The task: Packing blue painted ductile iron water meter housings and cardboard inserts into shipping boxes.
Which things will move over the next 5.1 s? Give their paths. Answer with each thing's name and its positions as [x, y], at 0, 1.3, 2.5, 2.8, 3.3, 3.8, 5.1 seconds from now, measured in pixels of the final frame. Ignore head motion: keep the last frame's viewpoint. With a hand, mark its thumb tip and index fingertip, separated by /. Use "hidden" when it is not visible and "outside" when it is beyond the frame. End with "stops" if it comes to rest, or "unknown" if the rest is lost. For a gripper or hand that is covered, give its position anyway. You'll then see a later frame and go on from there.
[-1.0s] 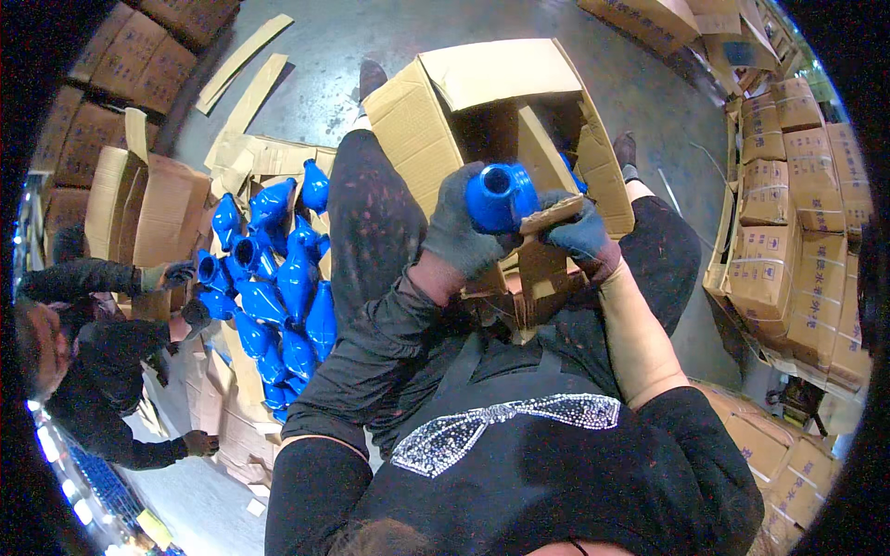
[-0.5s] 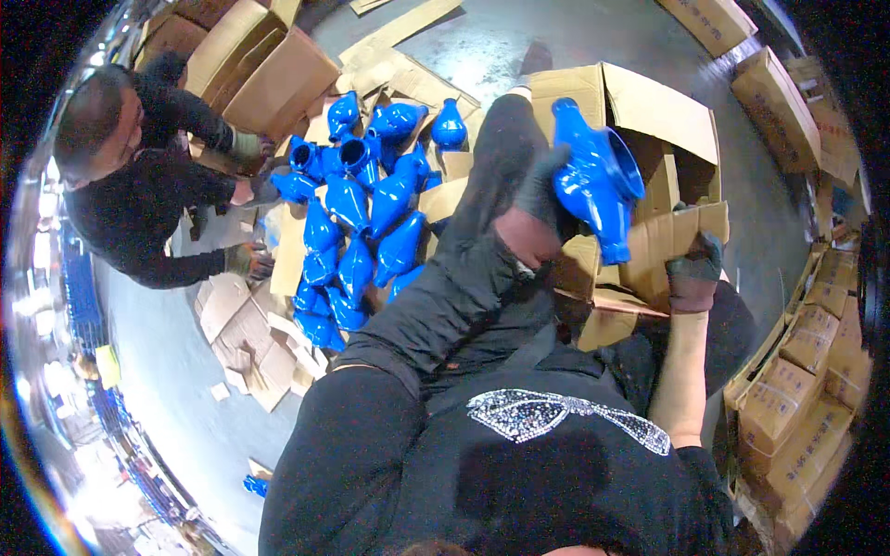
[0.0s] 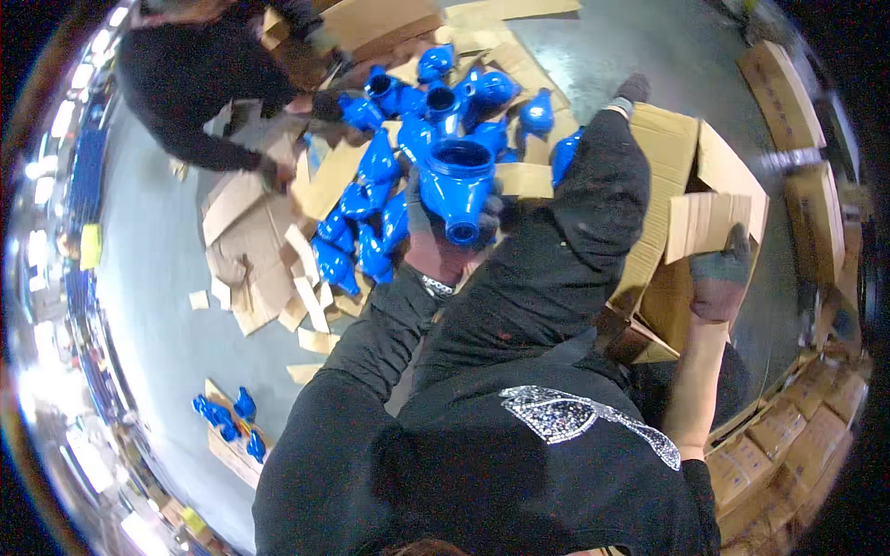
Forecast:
blue water meter housing: [456, 183] [303, 159] hidden hidden hidden hidden [346, 161]
blue water meter housing: hidden hidden [688, 293] [685, 284] [679, 284] [711, 308] [576, 246]
small cardboard insert: [708, 227] [510, 172] stops
small cardboard insert: hidden hidden [703, 264] [701, 261] [694, 257] [760, 285] [615, 166]
left hand: [421, 165]/[489, 161] [318, 171]/[303, 167] [689, 284]/[692, 273] [676, 297]/[667, 284] [670, 296]/[664, 282] [686, 302]/[690, 283] [552, 215]/[571, 200]
right hand: [739, 231]/[725, 204] [704, 251]/[701, 228] [693, 273]/[695, 264] [676, 278]/[714, 272] [670, 279]/[699, 268] [713, 304]/[719, 298] [645, 174]/[633, 148]

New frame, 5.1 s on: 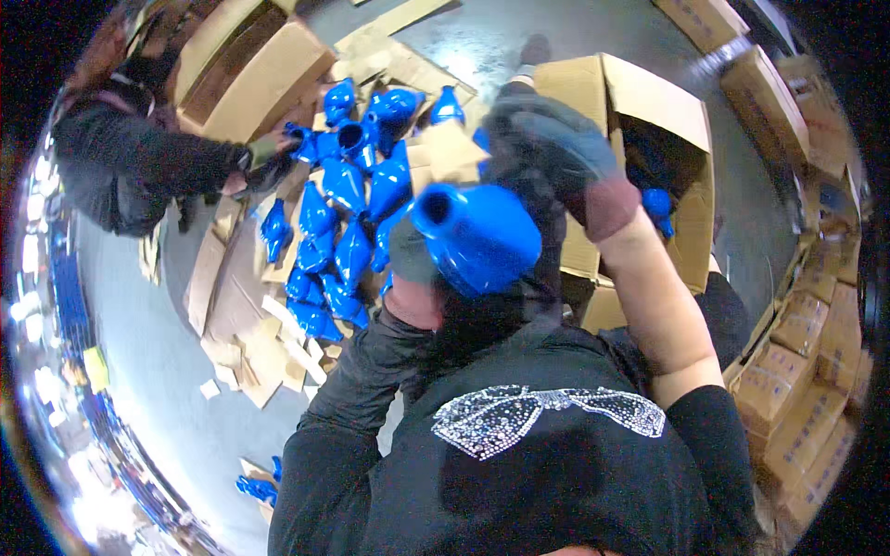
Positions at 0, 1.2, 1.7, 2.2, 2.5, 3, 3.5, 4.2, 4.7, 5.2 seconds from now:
blue water meter housing: [476, 236] [388, 147] [443, 126] [461, 125] stops
blue water meter housing: [656, 206] [638, 196] [630, 194] [628, 237] [623, 249] [606, 235] [608, 249] [575, 203] [581, 192] [591, 196]
left hand: [447, 215]/[464, 193] [382, 151]/[368, 154] [430, 113]/[427, 108] [646, 249]/[660, 192] [637, 274]/[649, 226] [623, 248]/[626, 197] [619, 267]/[634, 219] [546, 149]/[543, 143] [520, 131]/[534, 133] [522, 139]/[538, 139]
right hand: [524, 136]/[504, 115] [631, 207]/[645, 187] [633, 218]/[637, 212] [620, 269]/[619, 220] [592, 266]/[594, 225] [596, 264]/[587, 218] [583, 261]/[576, 228] [628, 258]/[607, 227] [665, 230]/[637, 194] [665, 229]/[656, 177]

